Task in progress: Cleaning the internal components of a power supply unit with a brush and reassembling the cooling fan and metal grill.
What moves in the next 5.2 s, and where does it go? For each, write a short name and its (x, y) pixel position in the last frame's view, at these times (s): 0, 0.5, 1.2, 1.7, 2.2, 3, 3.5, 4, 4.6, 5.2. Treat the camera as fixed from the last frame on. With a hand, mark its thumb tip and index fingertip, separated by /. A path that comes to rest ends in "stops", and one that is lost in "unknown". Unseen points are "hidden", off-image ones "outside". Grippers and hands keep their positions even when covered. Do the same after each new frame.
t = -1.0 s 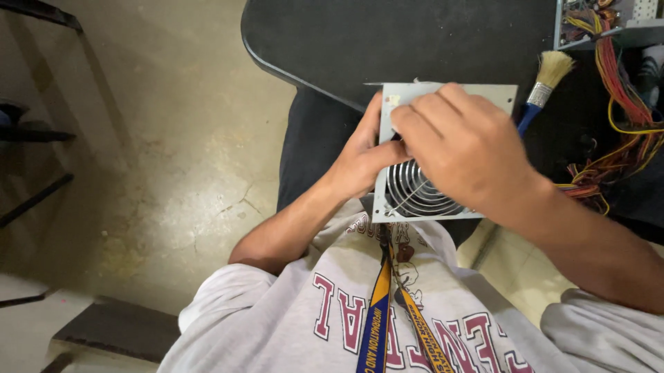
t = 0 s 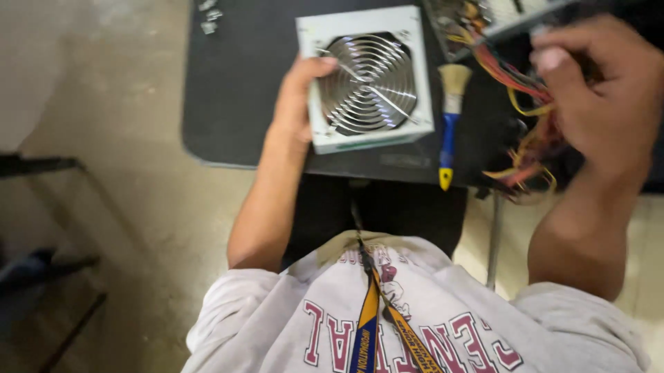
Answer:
blue and gray screwdriver: hidden (553, 61) (617, 23) (561, 3) outside outside outside outside outside outside
left hand: (334, 65)/(339, 47) (328, 58)/(349, 42) (337, 67)/(340, 39) (337, 64)/(339, 36) (339, 71)/(342, 40) (342, 69)/(343, 37) (343, 68)/(343, 34) (344, 68)/(345, 35) (345, 68)/(346, 34) (345, 70)/(348, 39)
right hand: (546, 54)/(532, 43) (580, 118)/(568, 116) (574, 48)/(585, 50) outside outside outside outside outside outside outside

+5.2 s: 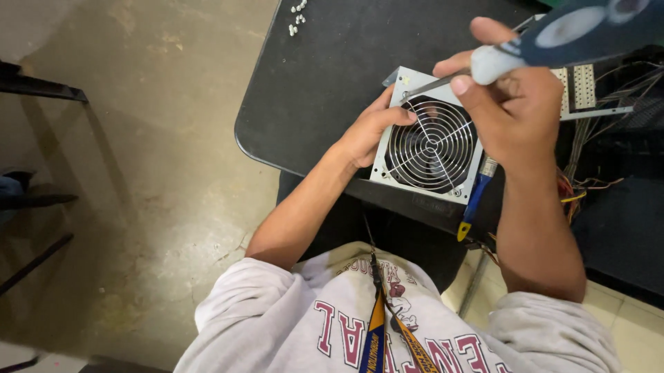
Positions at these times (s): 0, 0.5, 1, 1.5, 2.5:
blue and gray screwdriver: (524, 50) (505, 59) (516, 58) (538, 66) (654, 102)
left hand: (413, 117)/(421, 86) (414, 117)/(421, 85) (414, 112)/(422, 84) (414, 113)/(424, 84) (414, 118)/(417, 66)
right hand: (456, 76)/(454, 54) (430, 84)/(435, 70) (435, 85)/(433, 76) (434, 78)/(432, 66) (568, 122)/(566, 118)

